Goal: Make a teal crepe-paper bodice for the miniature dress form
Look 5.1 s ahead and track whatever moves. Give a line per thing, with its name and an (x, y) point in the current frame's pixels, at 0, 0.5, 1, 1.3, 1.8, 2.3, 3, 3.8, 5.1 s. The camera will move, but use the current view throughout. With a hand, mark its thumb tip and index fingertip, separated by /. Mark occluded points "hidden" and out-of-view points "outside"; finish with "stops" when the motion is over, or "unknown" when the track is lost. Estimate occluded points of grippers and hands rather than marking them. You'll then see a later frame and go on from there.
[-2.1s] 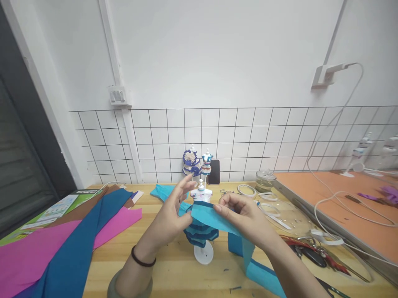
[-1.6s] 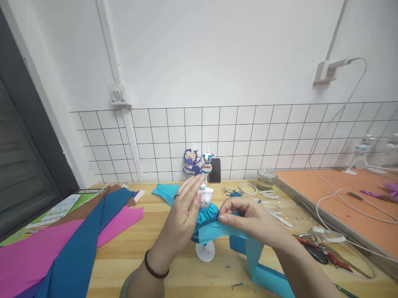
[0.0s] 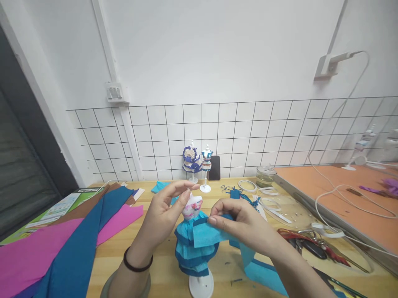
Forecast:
miniature dress form with teal ruffled skirt: (196, 245) (200, 246) stops
left hand: (190, 192)/(195, 186) (195, 198)/(202, 188) (198, 203)/(203, 188) (198, 203)/(204, 188) (199, 207)/(205, 191) (199, 206)/(205, 191) (205, 215)/(206, 191) (205, 213)/(207, 193) (203, 214)/(201, 195)
right hand: (209, 218)/(213, 223) (211, 214)/(215, 224) (213, 210)/(218, 222) (212, 210)/(217, 220) (212, 210)/(216, 220) (212, 210)/(217, 220) (212, 210)/(216, 219) (212, 211)/(217, 219) (213, 211)/(214, 215)

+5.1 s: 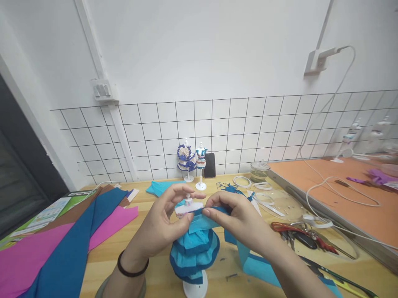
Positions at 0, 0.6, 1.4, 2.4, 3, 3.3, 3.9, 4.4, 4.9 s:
miniature dress form with teal ruffled skirt: (194, 246) (193, 243) (194, 239) (191, 237) stops
long teal crepe-paper strip with dark blue edge: (241, 251) (243, 248) (235, 245) (238, 248) (240, 250) (239, 250) (239, 250) (239, 251) (242, 253)
left hand: (194, 213)/(193, 194) (193, 210)/(198, 186) (192, 205)/(196, 185) (196, 209)/(201, 185) (196, 208)/(202, 185) (192, 210)/(199, 185) (191, 206)/(196, 184) (192, 200)/(194, 185) (194, 203)/(200, 197)
right hand: (205, 209)/(206, 213) (208, 210)/(197, 207) (209, 212)/(196, 199) (209, 206)/(198, 205) (209, 207)/(199, 206) (210, 206)/(199, 205) (209, 208)/(197, 199) (208, 207)/(198, 197) (210, 207)/(202, 210)

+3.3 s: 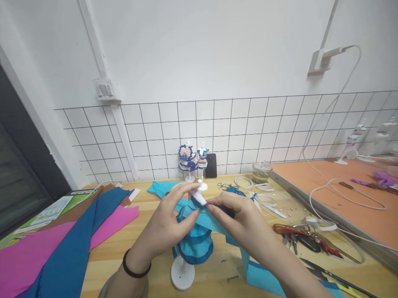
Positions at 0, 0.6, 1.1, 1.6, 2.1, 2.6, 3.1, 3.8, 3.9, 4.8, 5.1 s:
long teal crepe-paper strip with dark blue edge: (242, 252) (241, 252) (241, 253) (245, 255) (246, 261) (246, 264) (245, 263) (244, 261) stops
left hand: (193, 211)/(201, 186) (193, 207)/(198, 184) (193, 201)/(195, 185) (195, 203)/(202, 197) (197, 205)/(200, 198) (194, 203)/(198, 200) (195, 205)/(200, 203) (197, 207)/(201, 205) (197, 207)/(201, 204) (197, 213)/(204, 203) (196, 210)/(203, 200)
right hand: (211, 207)/(201, 205) (211, 209)/(199, 199) (210, 208)/(199, 197) (211, 207)/(204, 211) (208, 213)/(201, 217) (208, 216)/(195, 211) (207, 212)/(203, 215) (208, 209)/(209, 216) (208, 209)/(209, 215) (207, 208)/(199, 203) (208, 209)/(202, 207)

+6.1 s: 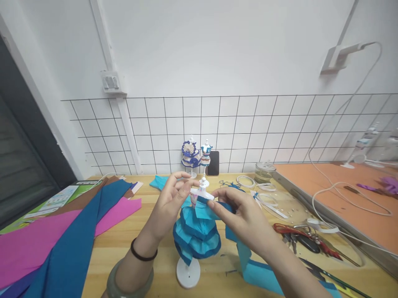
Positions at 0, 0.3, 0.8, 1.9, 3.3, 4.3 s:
long teal crepe-paper strip with dark blue edge: (243, 252) (243, 251) (242, 250) (246, 254) (243, 246) (235, 240)
left hand: (188, 181)/(191, 176) (198, 191)/(194, 177) (201, 200)/(205, 203) (201, 199)/(202, 201) (201, 205)/(202, 204) (195, 207)/(199, 212)
right hand: (212, 201)/(212, 204) (212, 199)/(213, 202) (213, 201)/(210, 198) (212, 202)/(204, 199) (213, 205)/(211, 175) (216, 203)/(205, 184)

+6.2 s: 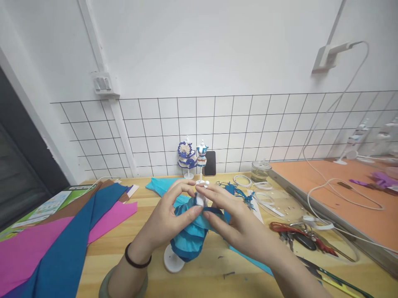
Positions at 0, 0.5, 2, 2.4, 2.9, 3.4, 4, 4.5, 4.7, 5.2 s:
miniature dress form with teal ruffled skirt: (188, 231) (186, 232) (185, 233) (185, 232) (186, 231) (181, 235) (193, 226) (190, 223) (187, 221) (188, 225)
long teal crepe-paper strip with dark blue edge: (235, 249) (229, 245) (226, 245) (225, 246) (217, 234) (238, 251) (238, 250) (235, 248) (218, 207) (201, 209)
left hand: (199, 205)/(196, 200) (195, 209)/(192, 198) (194, 219)/(202, 192) (193, 217)/(203, 192) (196, 220)/(207, 192) (201, 219)/(210, 191) (207, 220)/(209, 186) (195, 204)/(196, 176) (187, 196)/(189, 174) (192, 195)/(190, 172)
right hand: (210, 214)/(194, 188) (209, 216)/(202, 184) (206, 218)/(206, 225) (206, 221)/(202, 229) (206, 216)/(204, 220) (206, 211)/(206, 218) (207, 210)/(206, 215) (209, 204)/(207, 199) (201, 215)/(197, 197) (198, 216)/(186, 218)

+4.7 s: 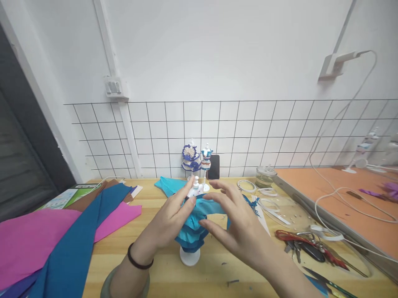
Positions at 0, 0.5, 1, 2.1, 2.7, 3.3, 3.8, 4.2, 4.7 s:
long teal crepe-paper strip with dark blue edge: (224, 211) (207, 212) (223, 241) (236, 236) (237, 242) (234, 238) (236, 237) (234, 237) (229, 240)
left hand: (194, 199)/(195, 177) (199, 197)/(196, 175) (193, 192)/(198, 187) (194, 196)/(199, 190) (194, 198)/(199, 191) (195, 199)/(200, 193) (194, 198)/(198, 192) (194, 198)/(199, 184) (206, 205)/(203, 196)
right hand: (208, 218)/(204, 199) (204, 219)/(192, 220) (214, 213)/(205, 212) (211, 204)/(209, 208) (213, 200)/(211, 208) (214, 201)/(214, 211) (212, 199)/(212, 209) (210, 200)/(212, 210) (207, 205)/(204, 210)

